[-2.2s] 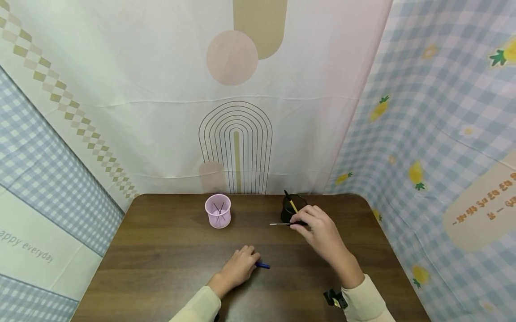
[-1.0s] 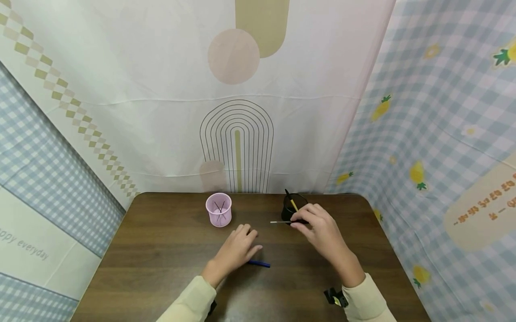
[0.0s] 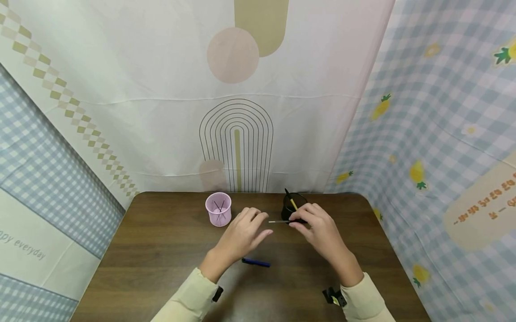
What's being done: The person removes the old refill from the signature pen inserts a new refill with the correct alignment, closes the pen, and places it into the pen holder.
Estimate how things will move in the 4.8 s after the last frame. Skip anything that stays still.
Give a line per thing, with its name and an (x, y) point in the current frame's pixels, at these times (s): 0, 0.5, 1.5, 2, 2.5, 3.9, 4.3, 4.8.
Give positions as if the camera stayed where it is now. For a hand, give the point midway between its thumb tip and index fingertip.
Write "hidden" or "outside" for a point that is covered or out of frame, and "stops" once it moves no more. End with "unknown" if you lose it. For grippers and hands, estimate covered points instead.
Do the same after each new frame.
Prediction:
thin pen refill: (281, 222) (280, 222) (281, 223) (281, 222) (281, 223) (276, 223) (272, 223) (268, 223)
left hand: (271, 224) (277, 222) (281, 223) (277, 221) (273, 221) (266, 222) (262, 222) (258, 223)

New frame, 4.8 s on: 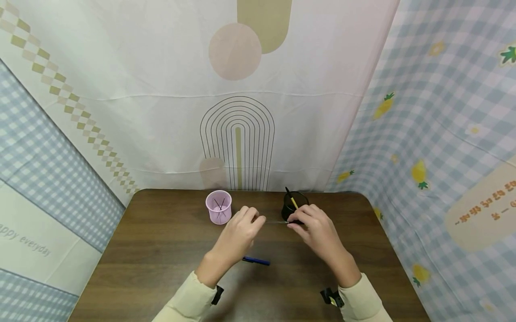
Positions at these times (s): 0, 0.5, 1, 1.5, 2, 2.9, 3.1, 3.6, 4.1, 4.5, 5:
thin pen refill: (269, 222) (264, 220) (261, 218) (264, 221) (265, 224) (265, 232) (265, 232) (264, 234) (262, 236) stops
left hand: (258, 221) (252, 220) (249, 217) (253, 220) (254, 223) (258, 231) (258, 232) stops

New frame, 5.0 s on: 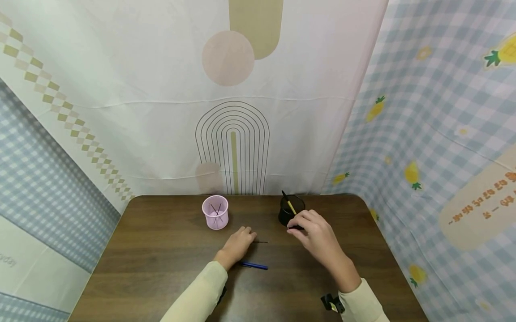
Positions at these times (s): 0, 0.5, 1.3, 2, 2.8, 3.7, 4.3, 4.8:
left hand: (253, 239) (251, 239) (251, 233) (243, 219) (225, 205) (223, 202) (222, 205) (222, 206)

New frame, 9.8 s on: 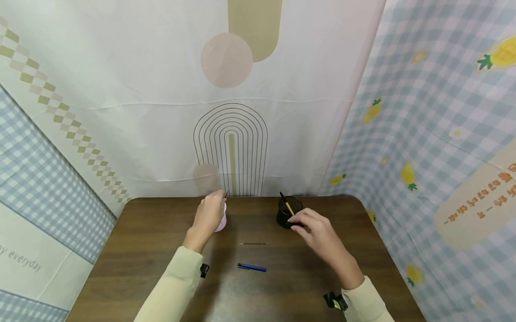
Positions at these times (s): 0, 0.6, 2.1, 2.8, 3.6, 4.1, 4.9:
thin pen refill: (224, 197) (229, 197) (254, 210) (267, 216) (273, 218) stops
left hand: (226, 200) (232, 198) (255, 210) (262, 215) (268, 217) (271, 219) (275, 221)

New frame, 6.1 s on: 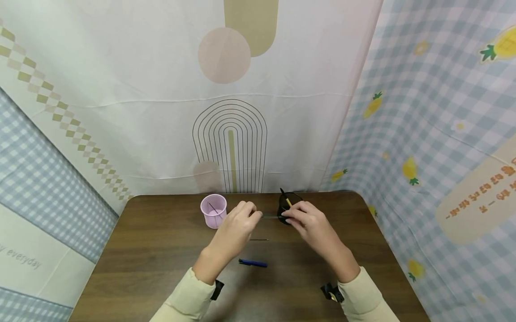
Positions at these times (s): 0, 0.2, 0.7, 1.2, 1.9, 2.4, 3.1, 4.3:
left hand: (258, 215) (256, 216) (257, 216) (260, 215) (264, 218) (265, 218) (264, 218) (259, 247)

